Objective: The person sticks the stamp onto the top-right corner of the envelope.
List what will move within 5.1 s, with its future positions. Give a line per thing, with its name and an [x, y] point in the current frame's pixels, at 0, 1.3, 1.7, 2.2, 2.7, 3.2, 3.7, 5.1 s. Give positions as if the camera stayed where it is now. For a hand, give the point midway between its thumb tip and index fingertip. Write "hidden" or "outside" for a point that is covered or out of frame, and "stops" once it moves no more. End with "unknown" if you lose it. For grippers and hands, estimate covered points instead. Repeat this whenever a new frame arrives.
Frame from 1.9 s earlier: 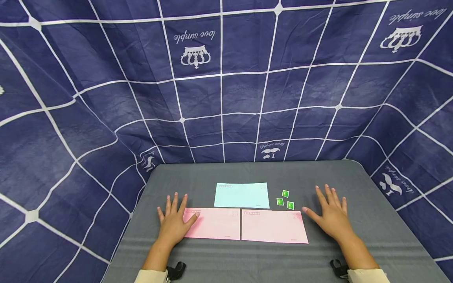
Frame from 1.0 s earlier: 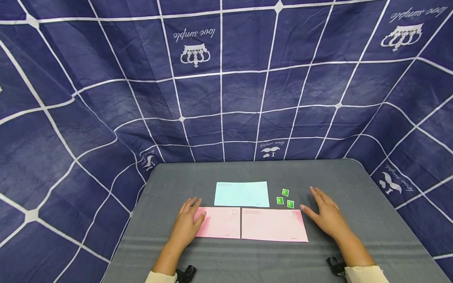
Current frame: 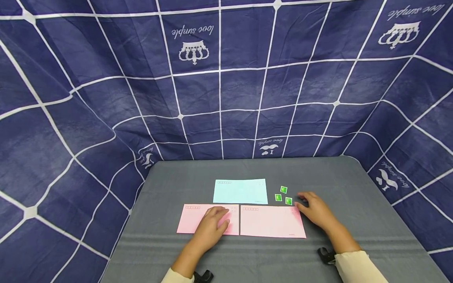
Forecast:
left hand: [226, 218] [254, 232] stops

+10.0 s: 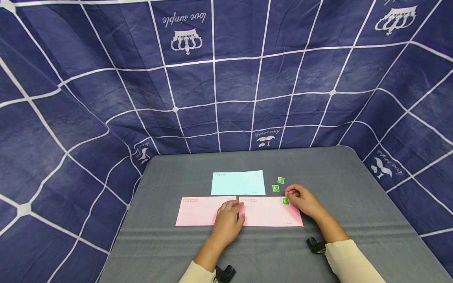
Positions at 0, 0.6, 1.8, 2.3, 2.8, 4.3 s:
left hand: [241, 212] [231, 210] [211, 212] [204, 213] stops
right hand: [286, 196] [287, 193] [285, 186] [285, 183] stops

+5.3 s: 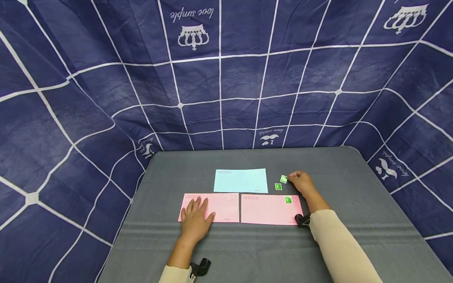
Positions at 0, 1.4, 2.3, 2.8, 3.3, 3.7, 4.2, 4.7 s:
green postage stamp: [284, 179] [282, 176] [273, 177] [268, 177] [265, 179] [261, 182] [256, 185] [251, 187]
right hand: [289, 180] [286, 176] [277, 177] [272, 178] [269, 179] [265, 181] [259, 184] [254, 187]

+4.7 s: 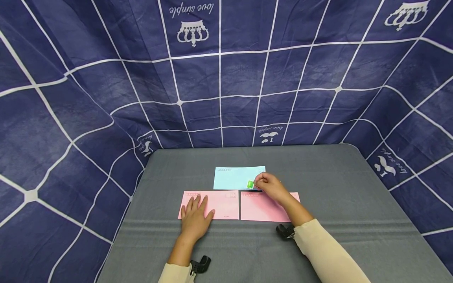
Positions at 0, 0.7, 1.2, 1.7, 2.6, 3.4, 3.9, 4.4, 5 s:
green postage stamp: [251, 185] [241, 190] [236, 193] [232, 194] [229, 195] stops
right hand: [254, 184] [244, 190] [238, 192] [234, 194] [230, 195] [228, 198] stops

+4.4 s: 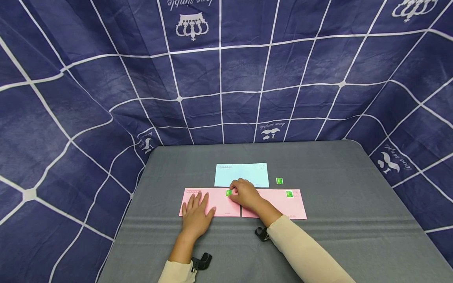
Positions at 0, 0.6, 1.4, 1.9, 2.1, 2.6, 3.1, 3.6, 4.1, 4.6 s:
right hand: [227, 196] [227, 196] [227, 195] [229, 192] [231, 190] [234, 187] [236, 184] [242, 183] [250, 183] [258, 181]

